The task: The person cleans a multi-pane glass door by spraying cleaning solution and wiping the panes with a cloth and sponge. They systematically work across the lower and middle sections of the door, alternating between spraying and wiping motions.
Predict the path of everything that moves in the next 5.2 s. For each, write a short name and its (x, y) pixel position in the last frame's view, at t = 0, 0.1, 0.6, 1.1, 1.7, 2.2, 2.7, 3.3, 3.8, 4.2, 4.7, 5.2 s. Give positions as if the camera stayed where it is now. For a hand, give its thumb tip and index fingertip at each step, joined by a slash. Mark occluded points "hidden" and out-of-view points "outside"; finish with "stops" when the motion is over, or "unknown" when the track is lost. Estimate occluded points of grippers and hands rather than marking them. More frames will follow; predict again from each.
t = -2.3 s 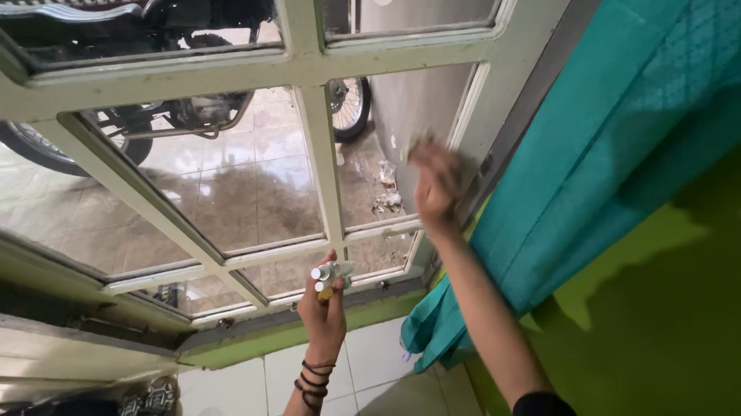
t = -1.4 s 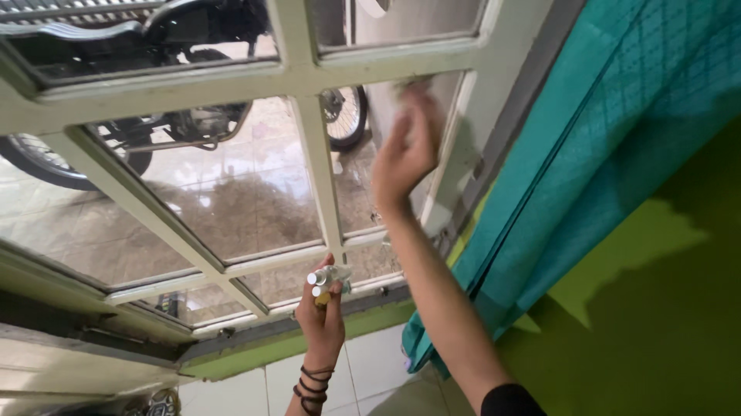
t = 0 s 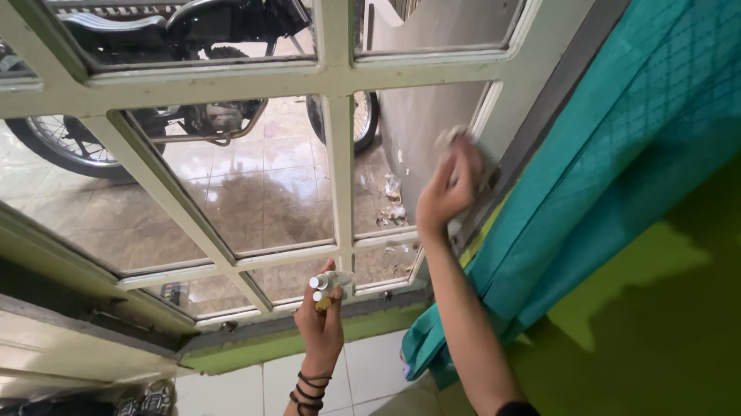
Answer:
beige cleaning cloth: (454, 140) (459, 120) (403, 113) (362, 213) (369, 238) (398, 111) (386, 234) (373, 142) (357, 238) (423, 117) (412, 233) (435, 130)
clear spray bottle with green label: (335, 280) (331, 279) (326, 275) (334, 277) (331, 280) (337, 283) (336, 286) (338, 286) (342, 287) (348, 288) (354, 285) (339, 283)
blue and white spray bottle: (337, 295) (335, 294) (330, 290) (337, 290) (332, 295) (338, 296) (336, 299) (338, 300) (341, 301) (347, 302) (353, 299) (343, 297)
yellow sponge: (323, 304) (321, 303) (316, 299) (323, 300) (320, 304) (326, 305) (324, 309) (327, 310) (329, 311) (334, 311) (341, 308) (328, 307)
left hand: (337, 287)/(327, 265) (335, 287)/(325, 264) (330, 282)/(320, 260) (337, 284)/(327, 262) (334, 289)/(325, 266) (340, 291)/(331, 268) (338, 294)/(329, 271) (340, 294)/(331, 273) (344, 297)/(336, 274) (349, 297)/(342, 275) (356, 294)/(348, 271) (342, 290)/(332, 268)
right hand: (452, 157)/(456, 141) (449, 131)/(465, 111) (397, 135)/(389, 124) (375, 222)/(357, 218) (378, 249)/(360, 241) (406, 134)/(397, 131) (386, 246)/(374, 243) (387, 158)/(371, 155) (375, 242)/(357, 240) (436, 133)/(421, 131) (411, 245)/(401, 240) (433, 155)/(423, 148)

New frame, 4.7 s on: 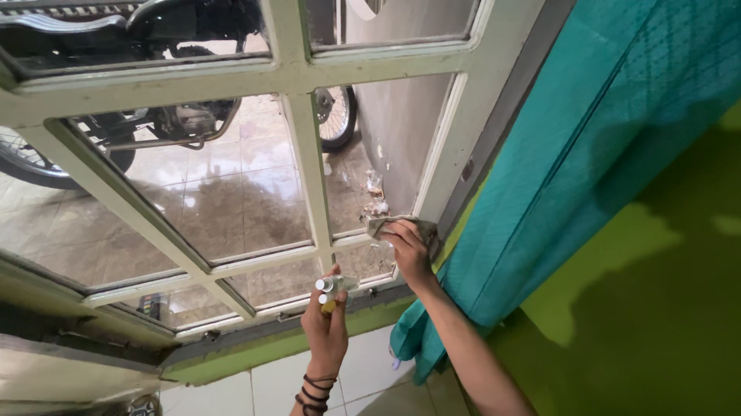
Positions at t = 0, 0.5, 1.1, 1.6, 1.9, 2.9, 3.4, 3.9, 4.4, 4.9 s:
beige cleaning cloth: (396, 226) (410, 121) (352, 225) (344, 131) (347, 232) (370, 225) (397, 122) (392, 213) (415, 158) (379, 105)
clear spray bottle with green label: (339, 283) (323, 282) (325, 283) (313, 275) (306, 278) (322, 277) (328, 268) (330, 268) (325, 268) (310, 268)
blue and white spray bottle: (339, 297) (328, 296) (326, 296) (316, 290) (312, 293) (326, 292) (331, 282) (332, 284) (328, 283) (316, 282)
yellow sponge: (328, 307) (313, 307) (314, 306) (303, 301) (296, 303) (311, 303) (317, 292) (319, 294) (314, 292) (300, 292)
left hand: (342, 292)/(333, 269) (327, 289)/(315, 267) (327, 291)/(317, 269) (316, 283)/(305, 260) (311, 286)/(298, 263) (325, 285)/(315, 264) (331, 277)/(322, 255) (332, 278)/(323, 256) (327, 278)/(318, 254) (314, 274)/(304, 253)
right hand: (396, 239)/(385, 234) (410, 146)/(399, 139) (373, 234)/(359, 234) (356, 154)/(340, 150) (356, 242)/(338, 237) (377, 229)/(356, 226) (419, 150)/(404, 146) (401, 223)/(389, 218) (414, 180)/(423, 168) (368, 124)/(366, 107)

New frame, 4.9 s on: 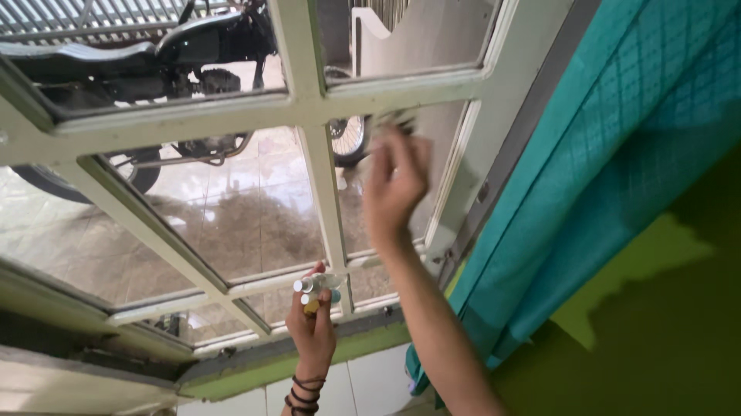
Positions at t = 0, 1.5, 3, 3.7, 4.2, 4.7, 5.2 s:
beige cleaning cloth: (391, 124) (456, 119) (404, 105) (377, 242) (404, 176) (410, 245) (380, 283)
clear spray bottle with green label: (322, 282) (320, 290) (321, 298) (324, 300) (335, 300) (344, 295) (376, 293)
blue and white spray bottle: (328, 297) (326, 307) (327, 314) (330, 315) (339, 315) (347, 309) (362, 307)
yellow sponge: (311, 306) (310, 316) (309, 325) (312, 326) (323, 325) (334, 316) (357, 314)
left hand: (325, 289)/(316, 267) (325, 298)/(314, 276) (324, 306)/(314, 284) (328, 307)/(316, 284) (337, 308)/(327, 284) (349, 302)/(342, 280) (368, 304)/(368, 291)
right hand: (380, 141)/(379, 126) (443, 136)/(455, 117) (411, 137)/(402, 123) (388, 252)/(371, 243) (414, 184)/(397, 183) (400, 256)/(392, 250) (394, 293)/(386, 277)

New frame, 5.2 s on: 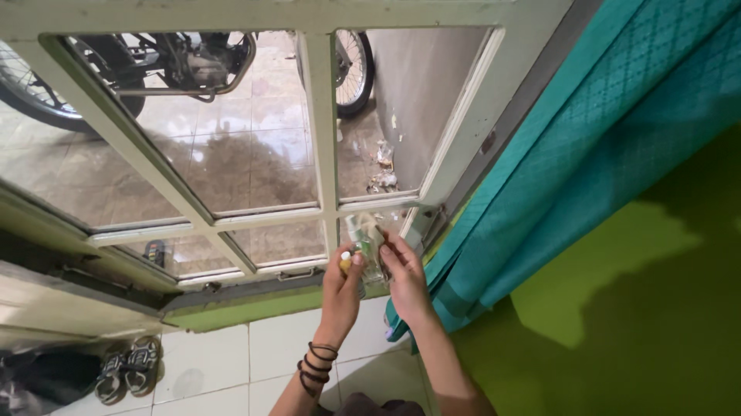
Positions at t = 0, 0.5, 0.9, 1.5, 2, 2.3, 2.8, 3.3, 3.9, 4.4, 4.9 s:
beige cleaning cloth: (370, 237) (373, 246) (367, 269) (373, 255) (358, 248) (358, 260) (358, 278) (360, 288) (362, 297) (337, 296) (343, 302)
clear spray bottle with green label: (366, 246) (365, 245) (374, 252) (393, 249) (375, 245) (366, 247) (364, 254) (362, 260) (367, 274) (338, 273) (345, 279)
blue and white spray bottle: (351, 259) (351, 260) (351, 270) (350, 284) (354, 269) (363, 271) (380, 282) (377, 289) (380, 302) (427, 248) (430, 209)
left hand: (358, 257)/(359, 245) (354, 258)/(349, 238) (347, 254)/(360, 247) (333, 251)/(345, 249) (330, 254)/(348, 250) (328, 255)/(345, 254) (343, 261)/(362, 262) (354, 264)/(366, 253) (356, 269)/(371, 264) (308, 258)/(332, 250) (318, 262)/(336, 253)
right hand: (384, 248)/(377, 232) (368, 267)/(377, 232) (384, 259)/(381, 237) (388, 257)/(399, 231) (363, 267)/(361, 258) (356, 275)/(355, 264) (389, 269)/(372, 268) (383, 276)/(369, 267) (384, 295)/(373, 295) (438, 241)/(417, 243) (451, 188)/(426, 210)

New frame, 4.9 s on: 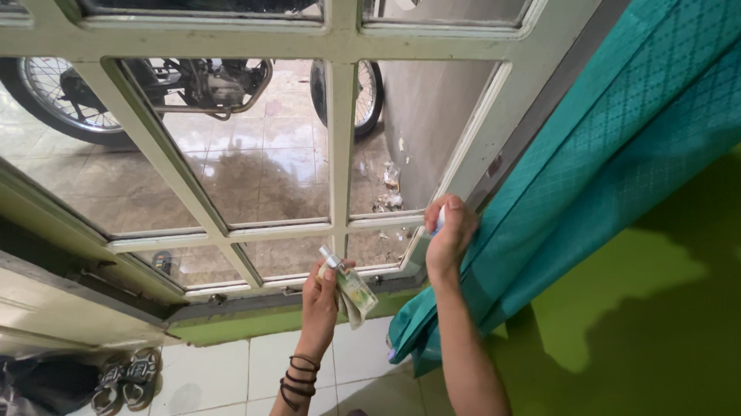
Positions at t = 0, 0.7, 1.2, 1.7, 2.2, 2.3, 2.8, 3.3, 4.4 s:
beige cleaning cloth: (351, 310) (352, 314) (354, 313) (363, 314) (366, 314) (369, 311) (389, 290) (407, 271) (476, 219)
clear spray bottle with green label: (353, 287) (353, 291) (355, 290) (365, 292) (370, 292) (375, 291) (391, 274) (432, 259) (504, 210)
blue and white spray bottle: (439, 221) hidden hidden (413, 288) (409, 281) (397, 279) (410, 279) (443, 280) (522, 230)
yellow sponge: hidden hidden hidden (339, 279) (343, 279) (349, 279) (373, 269) (372, 266) (393, 198)
left hand: (328, 269)/(345, 262) (328, 274)/(343, 266) (333, 274)/(348, 267) (345, 276)/(358, 272) (351, 278)/(360, 270) (360, 276)/(365, 270) (382, 270)/(381, 256) (385, 271)/(381, 259) (390, 210)/(396, 196)
right hand: (460, 201)/(435, 222) (436, 234)/(425, 250) (420, 268)/(417, 284) (419, 277)/(414, 291) (412, 271)/(400, 282) (393, 282)/(390, 283) (388, 289)/(395, 281) (426, 277)/(435, 265) (493, 229)/(508, 227)

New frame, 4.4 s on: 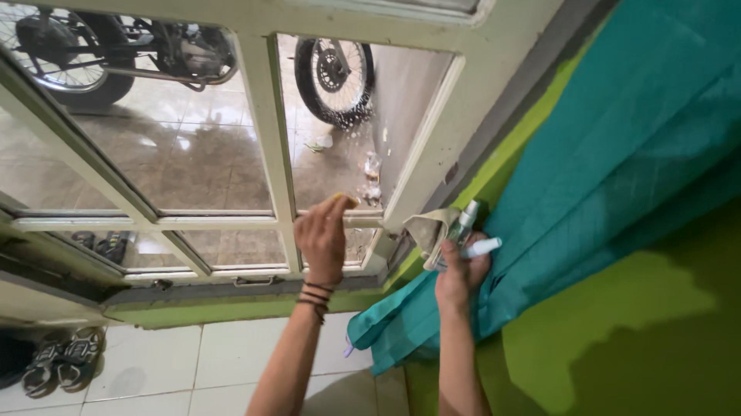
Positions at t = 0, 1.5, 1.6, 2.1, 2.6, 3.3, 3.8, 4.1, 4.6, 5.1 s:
yellow sponge: (344, 201) (344, 133) (367, 167) (365, 124) (349, 83) (347, 122) (327, 80) (340, 94) (385, 80) (405, 81)
left hand: (340, 214)/(346, 199) (379, 181)/(351, 138) (387, 211)/(374, 161) (391, 178)/(371, 117) (391, 146)/(353, 86) (388, 175)/(356, 113) (387, 139)/(334, 82) (391, 152)/(348, 90) (425, 153)/(394, 89) (439, 157)/(416, 88)
right hand: (446, 245)/(464, 244) (438, 233)/(461, 239) stops

